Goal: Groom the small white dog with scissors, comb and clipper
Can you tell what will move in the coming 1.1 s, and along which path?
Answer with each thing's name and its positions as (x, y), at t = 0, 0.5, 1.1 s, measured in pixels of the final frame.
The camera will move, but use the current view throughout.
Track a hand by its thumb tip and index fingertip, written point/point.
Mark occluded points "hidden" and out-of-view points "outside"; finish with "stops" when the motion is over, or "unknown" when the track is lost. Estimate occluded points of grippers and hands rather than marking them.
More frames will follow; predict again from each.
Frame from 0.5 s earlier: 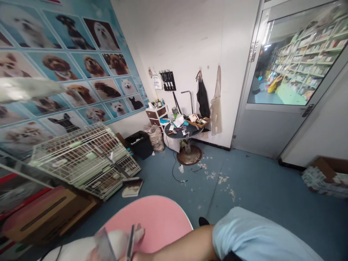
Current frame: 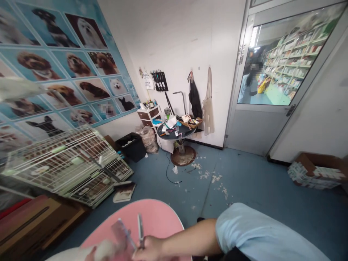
metal grooming comb: (123, 233) (188, 190) (218, 157)
straight steel scissors: (141, 232) (198, 190) (226, 159)
right hand: outside (192, 195)/(197, 197) (219, 159)/(222, 164)

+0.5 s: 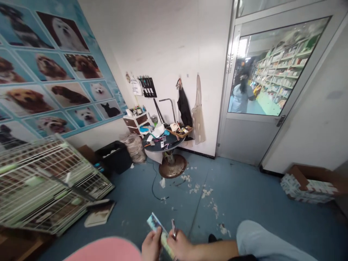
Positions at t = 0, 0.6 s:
metal grooming comb: (159, 232) (203, 179)
straight steel scissors: (174, 229) (212, 182)
left hand: (161, 225)/(162, 234) (209, 182)/(206, 182)
right hand: (165, 239)/(171, 242) (204, 181)/(208, 188)

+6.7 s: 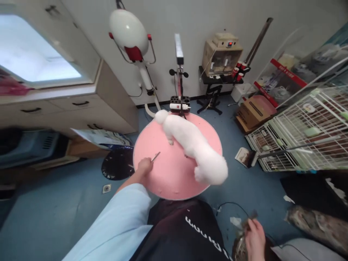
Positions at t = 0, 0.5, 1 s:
metal grooming comb: (251, 220) (194, 170) (171, 192)
curved steel scissors: hidden (190, 170) (209, 177)
right hand: (250, 213)/(252, 213) (200, 182)/(195, 180) (199, 176)/(199, 186)

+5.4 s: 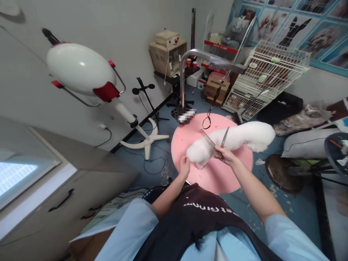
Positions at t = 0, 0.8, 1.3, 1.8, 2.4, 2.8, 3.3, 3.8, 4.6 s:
small white dog: (228, 139) (226, 139) (222, 141) (224, 140) (226, 140) (225, 138) (222, 143) (221, 141) (215, 138)
metal grooming comb: (209, 141) (196, 154) (214, 137) (211, 147) (200, 155) (203, 159) (197, 160) (191, 165) (187, 165)
curved steel scissors: (223, 141) (205, 143) (223, 130) (221, 155) (200, 164) (194, 162) (188, 167) (184, 170) (169, 184)
right hand: (211, 148)/(217, 153) (208, 145)/(216, 146) (211, 141)/(218, 145) (212, 157)/(215, 163) (194, 165)/(193, 168) (188, 158)/(188, 161) (183, 152)/(183, 154) (183, 155)/(182, 156) (180, 177)/(178, 178)

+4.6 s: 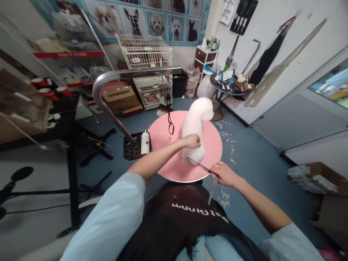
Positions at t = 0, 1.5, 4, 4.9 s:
small white dog: (195, 128) (197, 123) (201, 142) (208, 136)
metal grooming comb: (200, 165) (198, 144) (204, 167) (204, 167)
curved steel scissors: (213, 188) (210, 137) (176, 154) (193, 157)
left hand: (198, 144)/(197, 146) (185, 160)/(186, 162) (198, 138)/(195, 140) (203, 135)/(201, 138)
right hand: (211, 174)/(210, 178) (209, 142)/(211, 143) (172, 151)/(177, 151) unknown

